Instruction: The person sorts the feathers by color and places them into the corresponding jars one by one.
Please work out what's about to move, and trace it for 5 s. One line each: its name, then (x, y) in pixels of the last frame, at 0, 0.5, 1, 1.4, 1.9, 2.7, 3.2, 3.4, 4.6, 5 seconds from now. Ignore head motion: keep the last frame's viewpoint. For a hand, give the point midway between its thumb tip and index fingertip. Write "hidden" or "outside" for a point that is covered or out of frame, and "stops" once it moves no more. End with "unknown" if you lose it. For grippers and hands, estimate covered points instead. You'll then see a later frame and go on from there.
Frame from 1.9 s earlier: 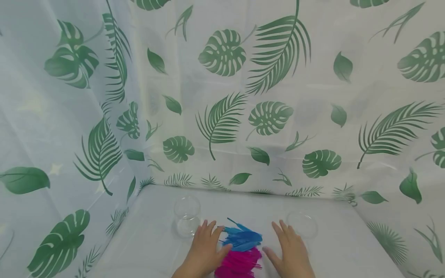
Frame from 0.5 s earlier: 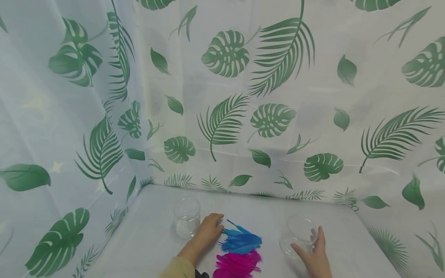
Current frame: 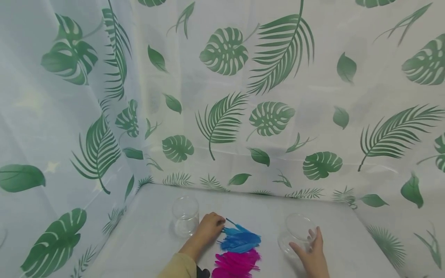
light blue feather: hidden hidden hidden (241, 229) (248, 212) (282, 209) (297, 227) (299, 231) (288, 240) (288, 240)
left hand: (231, 222) (231, 227) (233, 229) (238, 224) (243, 210) (278, 205) (296, 220) (299, 224) (296, 214) (257, 198)

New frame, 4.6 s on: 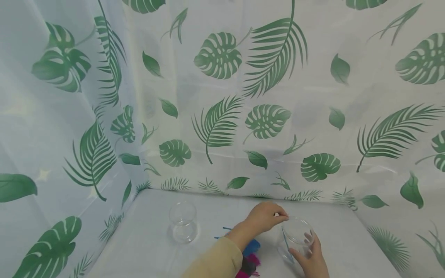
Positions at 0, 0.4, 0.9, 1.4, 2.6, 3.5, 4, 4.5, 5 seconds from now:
slender blue feather: (244, 230) (244, 230) (244, 230) (245, 231) (245, 221) (289, 217) (296, 233) (289, 237) (288, 237)
left hand: (295, 217) (254, 202) (237, 221) (237, 228) (240, 219) (279, 208) (290, 222) (296, 225) (294, 220)

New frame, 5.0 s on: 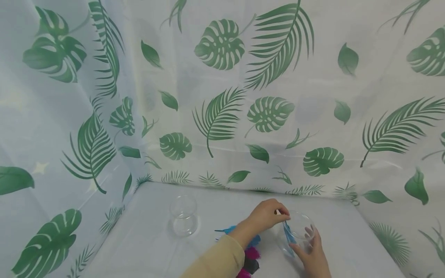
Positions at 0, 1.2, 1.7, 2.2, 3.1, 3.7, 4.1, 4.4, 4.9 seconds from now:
light blue pointed feather: (240, 228) (240, 228) (238, 227) (237, 227) (245, 207) (276, 206) (286, 214) (290, 221) (298, 228)
left hand: (295, 216) (229, 225) (228, 230) (227, 226) (239, 207) (266, 200) (276, 207) (282, 212) (291, 219)

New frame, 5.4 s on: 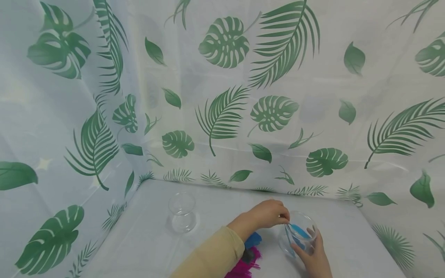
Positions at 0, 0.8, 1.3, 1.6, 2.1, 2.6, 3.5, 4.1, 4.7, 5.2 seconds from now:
short light blue feather: (240, 227) (240, 227) (240, 227) (240, 227) (240, 227) (238, 231) (238, 220) (258, 196) (278, 199) (285, 205)
left hand: (295, 223) (302, 225) (292, 208) (266, 191) (236, 224) (234, 229) (235, 219) (253, 197) (271, 198) (277, 203)

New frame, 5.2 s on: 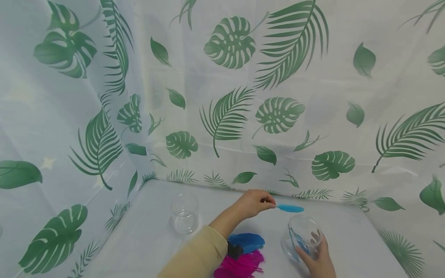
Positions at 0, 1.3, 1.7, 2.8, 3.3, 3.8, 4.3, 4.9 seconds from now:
short light blue feather: (290, 208) (305, 236) (304, 235) (299, 240) stops
long curved blue feather: hidden hidden hidden (246, 237) (246, 237) (247, 238) (244, 232) (247, 227)
left hand: (282, 206) (303, 228) (304, 228) (258, 209) (239, 235) (237, 238) (237, 236) (237, 229)

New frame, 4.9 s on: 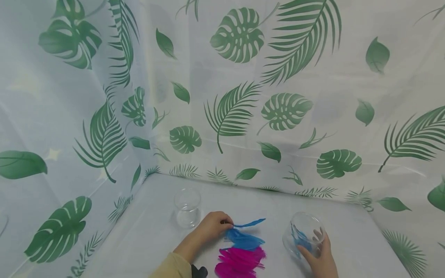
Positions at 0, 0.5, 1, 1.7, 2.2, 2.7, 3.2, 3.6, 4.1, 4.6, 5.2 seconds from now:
long curved blue feather: (250, 224) (248, 225) (245, 228) (242, 221) (237, 217) (252, 206) (269, 199) (285, 204) (294, 213) (303, 227) (303, 237)
broad dark blue feather: (243, 237) (239, 233) (238, 231) (239, 227) stops
left hand: (240, 225) (241, 218) (241, 217) (237, 212) (239, 208) (245, 197) (262, 188) (277, 192) (288, 199) (301, 213) (308, 227)

